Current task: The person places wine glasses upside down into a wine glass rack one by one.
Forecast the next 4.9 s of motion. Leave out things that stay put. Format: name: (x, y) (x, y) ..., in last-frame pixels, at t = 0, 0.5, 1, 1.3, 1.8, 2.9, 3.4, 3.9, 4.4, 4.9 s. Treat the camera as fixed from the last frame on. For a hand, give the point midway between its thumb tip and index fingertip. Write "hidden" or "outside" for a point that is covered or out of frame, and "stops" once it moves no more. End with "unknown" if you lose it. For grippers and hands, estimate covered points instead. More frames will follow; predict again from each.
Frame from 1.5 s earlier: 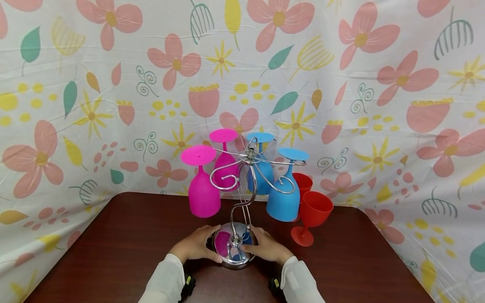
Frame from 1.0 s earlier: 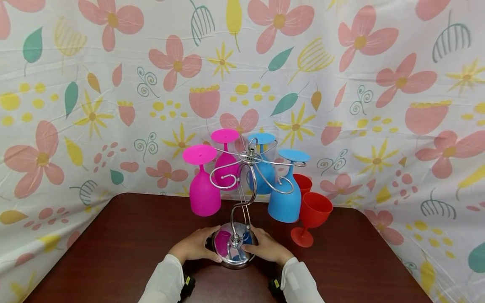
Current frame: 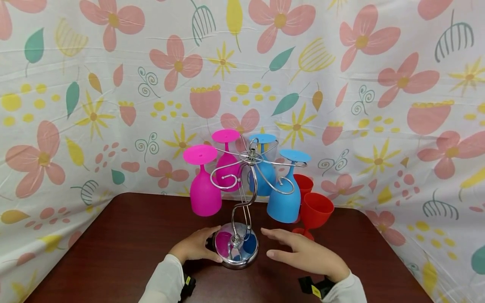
red plastic wine glass: (313, 217) (313, 217) (313, 217) (310, 218) (310, 226) (299, 247) (290, 250) (278, 252) (276, 250) (264, 253)
left hand: (228, 242) (228, 242) (228, 242) (228, 242) (228, 243) (234, 249) (260, 246) (272, 257) (266, 257) (260, 243)
right hand: (272, 241) (317, 218) (327, 200) (324, 200) (323, 206) (317, 217) unknown

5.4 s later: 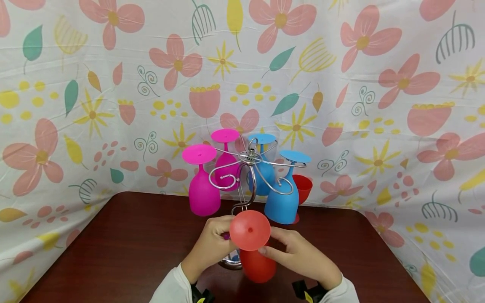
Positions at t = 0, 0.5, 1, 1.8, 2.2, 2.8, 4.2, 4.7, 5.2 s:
red plastic wine glass: (255, 252) (253, 250) (261, 245) (262, 240) (253, 237) (230, 215) (223, 208) (224, 208) (224, 212)
left hand: (259, 232) (258, 229) (248, 245) (234, 241) (234, 242) (241, 243) (238, 241) (237, 241) (238, 246)
right hand: (263, 239) (256, 236) (261, 230) (266, 225) (261, 223) (238, 196) (228, 192) (234, 192) (257, 200)

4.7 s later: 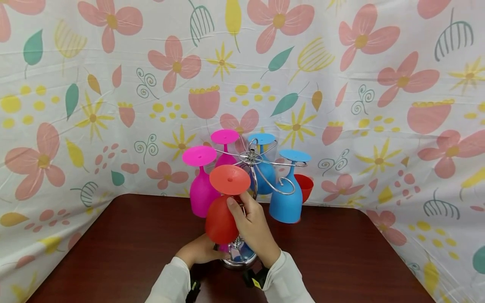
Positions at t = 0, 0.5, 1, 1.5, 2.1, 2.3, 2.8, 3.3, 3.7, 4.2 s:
red plastic wine glass: (305, 193) (305, 193) (305, 193) (305, 193) (302, 186) (300, 184) (301, 185) (300, 196) (301, 202) (306, 208)
right hand: (235, 193) (258, 200) (309, 190) (315, 182) (308, 178) (307, 178) (306, 180) (308, 182) (310, 183) (314, 187)

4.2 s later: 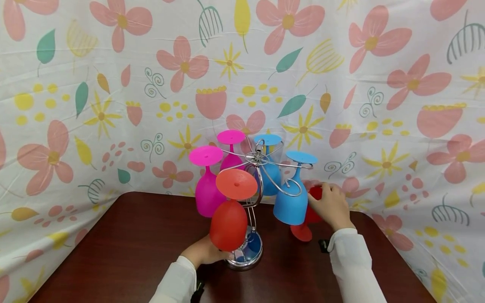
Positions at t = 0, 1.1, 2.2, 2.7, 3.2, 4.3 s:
red plastic wine glass: (312, 210) (301, 249) (291, 255) (292, 256) (290, 266) (285, 263)
left hand: (244, 246) (264, 256) (286, 265) (286, 262) (286, 258) (284, 246)
right hand: (320, 189) (316, 220) (303, 233) (303, 233) (295, 243) (282, 251)

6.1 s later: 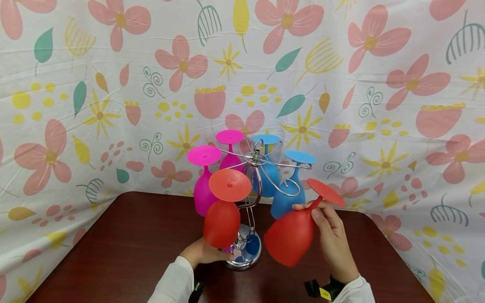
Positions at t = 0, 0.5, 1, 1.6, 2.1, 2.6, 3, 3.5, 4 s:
red plastic wine glass: (299, 226) (286, 216) (275, 218) (278, 220) (279, 219) (278, 215) (280, 216) stops
right hand: (316, 208) (300, 191) (283, 192) (288, 199) (292, 200) (291, 197) (294, 199) (301, 206) unknown

